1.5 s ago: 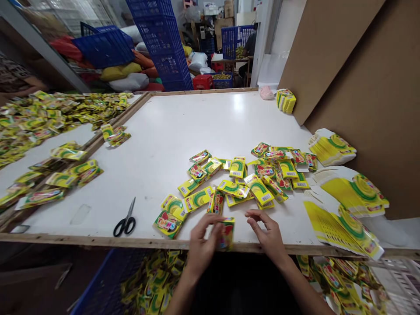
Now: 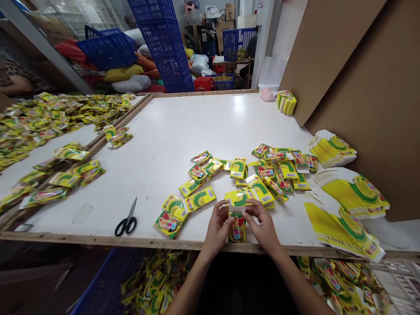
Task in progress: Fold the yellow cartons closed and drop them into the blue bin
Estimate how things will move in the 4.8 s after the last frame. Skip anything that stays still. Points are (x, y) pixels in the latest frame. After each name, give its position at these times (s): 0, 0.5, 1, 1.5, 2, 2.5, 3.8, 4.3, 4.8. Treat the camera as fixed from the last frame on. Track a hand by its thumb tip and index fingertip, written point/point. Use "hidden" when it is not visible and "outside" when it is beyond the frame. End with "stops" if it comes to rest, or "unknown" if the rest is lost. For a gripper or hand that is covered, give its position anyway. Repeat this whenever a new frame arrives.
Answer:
yellow carton: (237, 227) (237, 227) (238, 227) (195, 242) hidden hidden hidden hidden hidden
yellow carton: (240, 196) (240, 196) (240, 196) (240, 196) (237, 199) (238, 226) (240, 226) hidden hidden
yellow carton: (200, 199) (200, 199) (200, 199) (200, 199) (200, 199) (200, 199) (200, 199) (200, 199) (216, 213)
left hand: (236, 216)/(235, 204) (236, 216)/(237, 214) (235, 216)/(237, 213) (189, 227)/(195, 224) (224, 221)/(221, 204) (237, 220)/(238, 216) (242, 218)/(243, 215) (177, 234)/(180, 223) (214, 221)/(215, 208)
right hand: (245, 212)/(241, 206) (242, 216)/(240, 214) (241, 213)/(240, 215) (255, 212)/(252, 206) (240, 207)/(238, 209) (246, 216)/(243, 215) (245, 216)/(242, 215) (248, 218)/(244, 216) (225, 225)/(218, 214)

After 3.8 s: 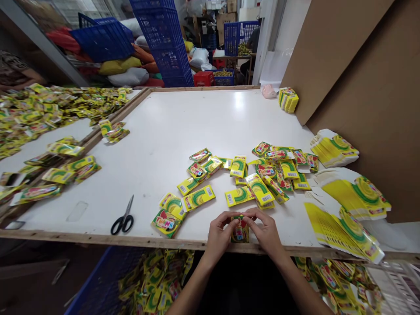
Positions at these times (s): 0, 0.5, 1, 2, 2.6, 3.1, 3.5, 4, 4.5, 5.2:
yellow carton: (199, 197) (199, 197) (214, 213) (234, 230) (236, 229) (207, 239) hidden hidden hidden hidden
yellow carton: (260, 190) (260, 190) (260, 190) (260, 190) (260, 190) (260, 190) (256, 193) (238, 216) (240, 229) (241, 229)
left hand: (241, 219)/(242, 215) (175, 235)/(178, 224) (212, 221)/(213, 208) (232, 220)/(232, 211) (235, 215)/(236, 214) (201, 224)/(206, 222) (186, 233)/(187, 226) (234, 218)/(227, 204) (238, 220)/(238, 212) (240, 217)/(241, 213)
right hand: (245, 216)/(241, 216) (247, 219)/(243, 216) (224, 225)/(217, 214) (242, 217)/(238, 210) (241, 214)/(239, 214) (252, 211)/(250, 203) (253, 200)/(256, 189) (249, 217)/(243, 211) (247, 213)/(243, 214) (246, 217)/(243, 214)

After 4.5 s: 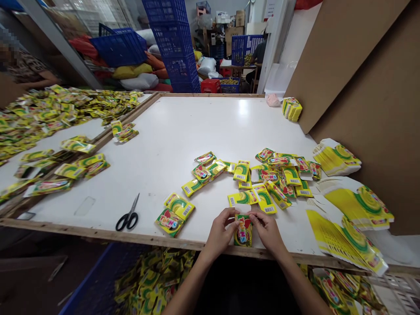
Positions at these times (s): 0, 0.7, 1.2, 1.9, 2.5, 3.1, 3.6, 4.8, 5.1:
yellow carton: (241, 199) (241, 199) (241, 199) (230, 215) (237, 231) (237, 232) (237, 229) hidden hidden
yellow carton: (169, 222) (169, 222) (169, 222) (169, 222) (169, 222) (169, 222) (169, 222) (169, 222) (189, 223)
yellow carton: (180, 207) (180, 207) (180, 207) (180, 207) (180, 207) (180, 207) (180, 207) (180, 207) (192, 203)
left hand: (241, 222)/(241, 215) (243, 219)/(244, 216) (245, 223)/(247, 219) (224, 225)/(225, 212) (237, 222)/(237, 218) (237, 218)/(238, 215) (239, 217)/(240, 215) (167, 237)/(167, 226) (196, 229)/(187, 206)
right hand: (249, 216)/(246, 217) (248, 219)/(246, 216) (249, 221)/(246, 221) (235, 219)/(229, 213) (243, 215)/(238, 217) (241, 219)/(238, 216) (243, 215)/(240, 217) (247, 222)/(243, 220) (230, 225)/(226, 224)

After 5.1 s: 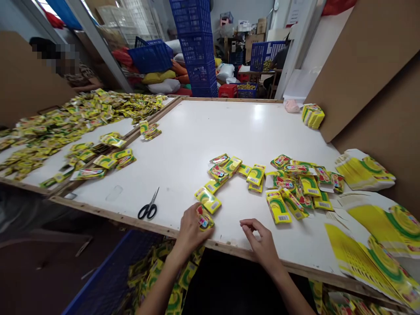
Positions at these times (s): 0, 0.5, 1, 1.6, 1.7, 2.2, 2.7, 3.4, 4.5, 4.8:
yellow carton: (203, 219) (247, 230) (255, 233) (255, 233) (255, 233) (256, 233) hidden hidden hidden hidden
yellow carton: (207, 200) (223, 198) (223, 198) (223, 198) (223, 198) (223, 198) (223, 198) (247, 227) (253, 231) (252, 234)
left hand: (209, 226)/(202, 203) (243, 224)/(240, 211) (252, 223)/(253, 210) (257, 218)/(258, 219) (258, 217)/(257, 218) (257, 224)/(260, 223) (213, 213)/(213, 195) (244, 219)/(242, 209) (255, 220)/(255, 219) (254, 222)/(256, 221)
right hand: (243, 226)/(239, 224) (252, 225)/(253, 215) (264, 219)/(261, 211) (261, 219)/(259, 219) (262, 217)/(261, 219) (264, 226)/(259, 225) (256, 226)/(252, 226) (255, 224)/(256, 214) (258, 220)/(257, 219) (260, 224)/(256, 224)

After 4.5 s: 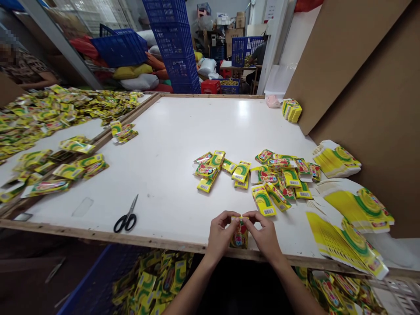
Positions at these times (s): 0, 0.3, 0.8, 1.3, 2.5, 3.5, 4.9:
yellow carton: (264, 201) (264, 201) (257, 203) (238, 229) (240, 234) hidden hidden
yellow carton: (278, 197) (278, 197) (278, 197) (278, 197) (278, 197) (235, 225) (241, 233)
left hand: (240, 220)/(241, 219) (240, 223)/(242, 221) (174, 236)/(175, 236) (237, 227)/(232, 211) (240, 221)/(242, 220) (235, 217)/(227, 211) (241, 217)/(242, 217)
right hand: (243, 220)/(243, 219) (245, 224)/(242, 224) (253, 210)/(260, 200) (250, 226)/(248, 216) (246, 221)/(242, 221) (239, 230)/(237, 221) (246, 218)/(244, 219)

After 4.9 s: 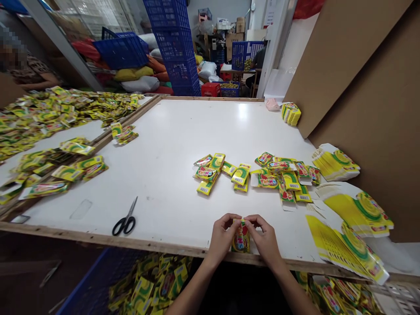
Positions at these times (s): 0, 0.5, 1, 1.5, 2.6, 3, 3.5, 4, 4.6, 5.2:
yellow carton: (241, 236) (205, 242) hidden hidden hidden hidden hidden hidden hidden hidden
yellow carton: (241, 174) (241, 174) (249, 183) (236, 224) (232, 235) (233, 236) hidden hidden hidden hidden
yellow carton: (241, 186) (241, 186) (241, 186) (241, 186) (241, 186) (241, 186) (243, 181) (233, 228) (238, 244) (244, 243)
left hand: (241, 220)/(242, 220) (201, 229)/(204, 227) (209, 230)/(210, 228) (235, 224)/(228, 208) (232, 220)/(232, 220) (234, 226)/(236, 222) (175, 249)/(177, 243) (234, 220)/(226, 206) (239, 229)/(240, 226) (243, 223)/(245, 221)
right hand: (246, 221)/(244, 222) (243, 191)/(244, 187) (244, 185)/(245, 180) (243, 223)/(245, 211) (236, 222)/(234, 221) (238, 225)/(235, 224) (231, 187)/(237, 183) (241, 228)/(243, 221) (245, 225)/(243, 222) (247, 225)/(244, 223)

